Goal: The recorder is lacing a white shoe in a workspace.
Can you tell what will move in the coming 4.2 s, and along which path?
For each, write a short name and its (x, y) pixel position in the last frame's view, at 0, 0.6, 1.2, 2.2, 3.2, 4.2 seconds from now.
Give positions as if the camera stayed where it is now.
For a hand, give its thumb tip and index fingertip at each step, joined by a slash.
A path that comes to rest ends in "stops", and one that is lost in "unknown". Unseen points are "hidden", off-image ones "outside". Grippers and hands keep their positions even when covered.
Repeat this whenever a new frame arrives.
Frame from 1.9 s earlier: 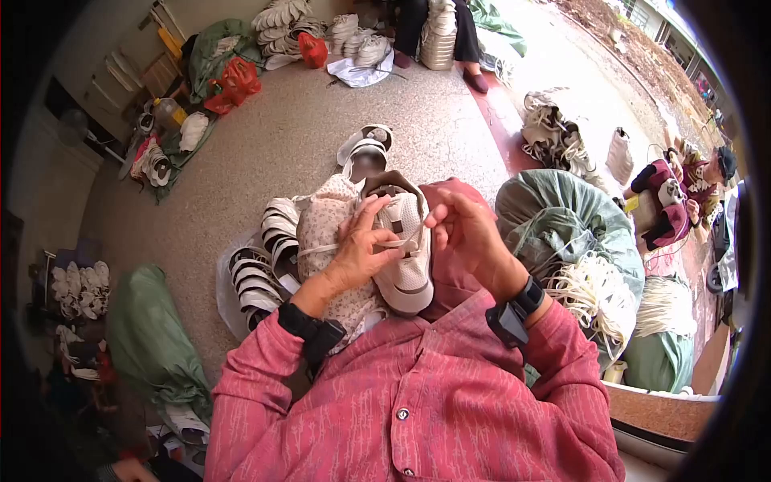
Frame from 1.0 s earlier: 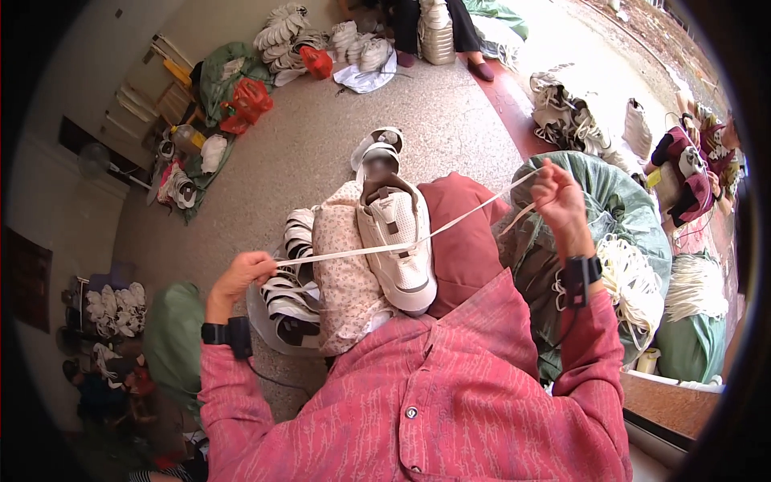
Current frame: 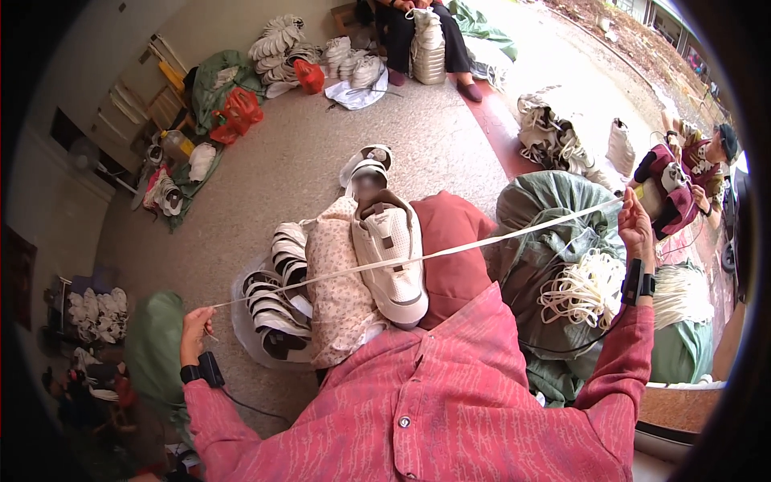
white shoelace: (401, 261) (397, 260) (396, 261) (417, 262) (421, 253) (378, 229)
left hand: (210, 308)/(213, 315) (188, 304)/(193, 303) (321, 264)/(324, 265) (410, 254)/(408, 249) (414, 247)/(415, 243) (254, 165)/(256, 165)
right hand: (634, 196)/(628, 188) (628, 196)/(623, 190) (521, 182)/(514, 176) (433, 257)/(430, 258) (433, 251)/(432, 252) (432, 242)/(415, 238)

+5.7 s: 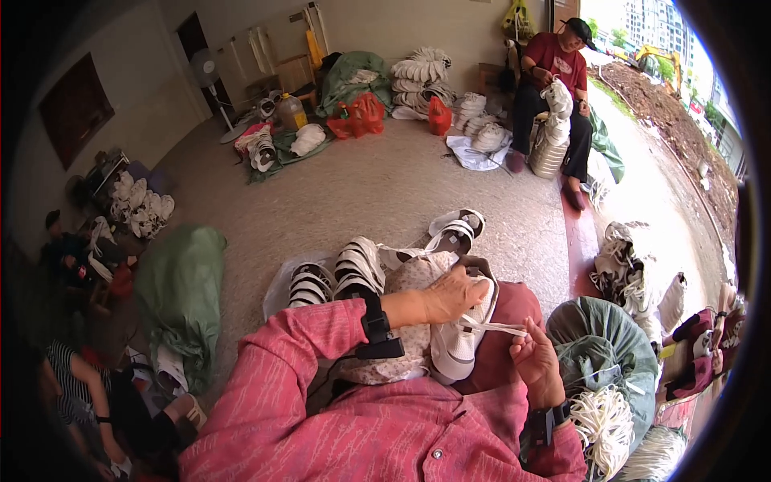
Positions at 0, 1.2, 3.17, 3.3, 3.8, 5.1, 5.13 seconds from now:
white sneaker: (464, 322) (465, 316) (486, 313) (477, 322) (494, 310) (485, 317) (472, 318)
white shoelace: (484, 325) (447, 307) (435, 296) (435, 296) (435, 297) (446, 308) (440, 311)
left hand: (479, 303)/(478, 297) (449, 349)/(453, 342) (505, 315)/(503, 303) (477, 320)/(479, 311) (290, 387)/(286, 386) (409, 320)/(411, 312) (415, 320)/(416, 311)
right hand: (532, 321)/(526, 322) (482, 313)/(490, 310) (518, 271)/(517, 275) (516, 276)/(517, 279) (517, 270)/(520, 274) (516, 288)/(520, 282) (510, 285)/(513, 285)

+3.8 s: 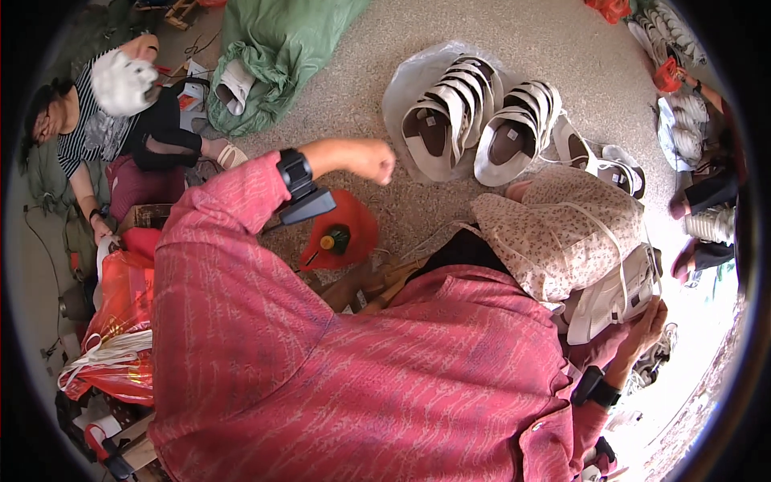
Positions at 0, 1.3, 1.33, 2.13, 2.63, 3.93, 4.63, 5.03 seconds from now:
white sneaker: (614, 295) (606, 292) (600, 283) (607, 292) stops
white shoelace: (608, 241) (617, 272) (612, 270) (627, 278) (615, 305) (622, 269) stops
left hand: (385, 186)/(381, 180) (586, 244)/(588, 234) (592, 252)/(595, 241) (612, 297)/(623, 291) (630, 253)/(629, 256) outside outside outside
right hand: (658, 299)/(652, 299) (643, 307)/(647, 304) (645, 301)/(644, 301) (644, 291)/(643, 292) (636, 425)/(646, 416) (612, 306)/(624, 299) (608, 294)/(615, 292) (608, 291)/(614, 288)

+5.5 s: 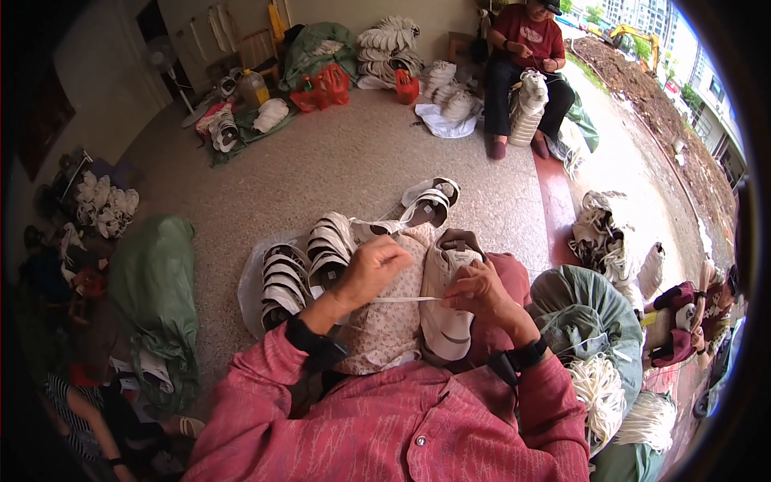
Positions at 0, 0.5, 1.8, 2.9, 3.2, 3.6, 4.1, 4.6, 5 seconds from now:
white shoelace: (424, 299) (449, 297) (453, 303) (444, 305) (442, 305) (474, 289) (471, 287) stops
left hand: (407, 260)/(405, 260) (430, 296)/(423, 295) (443, 291)/(454, 271) (441, 302)/(432, 289) (442, 302)/(432, 290) (456, 313)/(447, 298) (456, 305)/(445, 296) (440, 310)/(434, 308) (450, 306)/(458, 287)
right hand: (449, 306)/(449, 299) (463, 287)/(460, 279) (457, 297)/(456, 290) (450, 295)/(447, 292) (452, 292)/(449, 291) (500, 238)/(494, 246) (524, 228)/(518, 227) (635, 233)/(634, 229) (661, 244)/(657, 239)

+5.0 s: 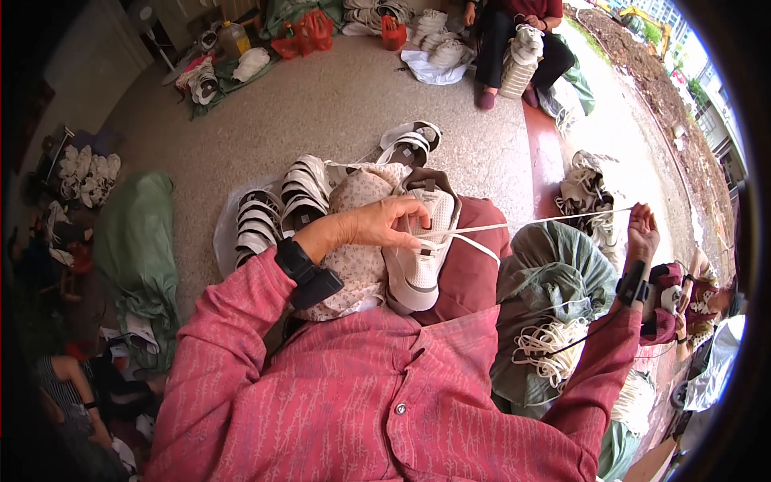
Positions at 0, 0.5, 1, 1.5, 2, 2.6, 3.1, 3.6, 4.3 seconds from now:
white shoelace: (443, 234) (440, 235) (438, 240) (437, 242) (419, 249) (429, 270) (433, 238) (427, 236) (426, 240)
left hand: (419, 251)/(429, 230) (408, 237)/(415, 225) (412, 241)/(417, 229) (415, 246)/(421, 233) (415, 243)/(417, 234) (437, 245)/(436, 241) (467, 212)/(447, 236) (242, 138)/(257, 139) (195, 124)/(203, 115)
right hand: (657, 218)/(653, 211) (460, 191)/(459, 186) (447, 210)/(458, 201) (462, 221)/(470, 210) (420, 260)/(419, 268) (458, 244)/(447, 249) (427, 235)/(421, 215) (577, 257)/(567, 254) (622, 279)/(621, 274)

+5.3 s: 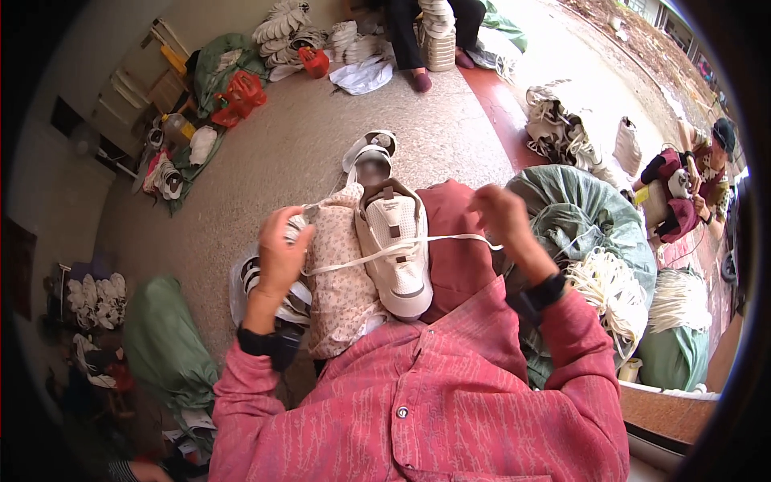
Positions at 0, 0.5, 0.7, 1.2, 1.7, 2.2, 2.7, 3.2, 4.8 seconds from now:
white sneaker: (395, 249) (397, 250) (397, 250) (397, 249) (393, 247) (399, 249) (401, 251) (400, 253) (425, 229)
white shoelace: (400, 246) (409, 244) (415, 240) (402, 242) (379, 287) (408, 242) (424, 247) (425, 245) (470, 227)
left hand: (307, 233)/(298, 214) (392, 250)/(380, 269) (403, 248)/(396, 251) (395, 228)/(388, 227) (407, 238)/(397, 243) (220, 250)/(210, 260) (419, 224)/(416, 219) (416, 225)/(417, 225) (453, 215)/(440, 212)
right hand: (479, 200)/(476, 200) (433, 230)/(432, 237) (430, 220)/(430, 229) (418, 224)/(420, 218) (392, 359)/(385, 350) (518, 196)/(519, 199) (438, 236)/(438, 234) (439, 233)/(440, 235) (445, 218)/(442, 198)

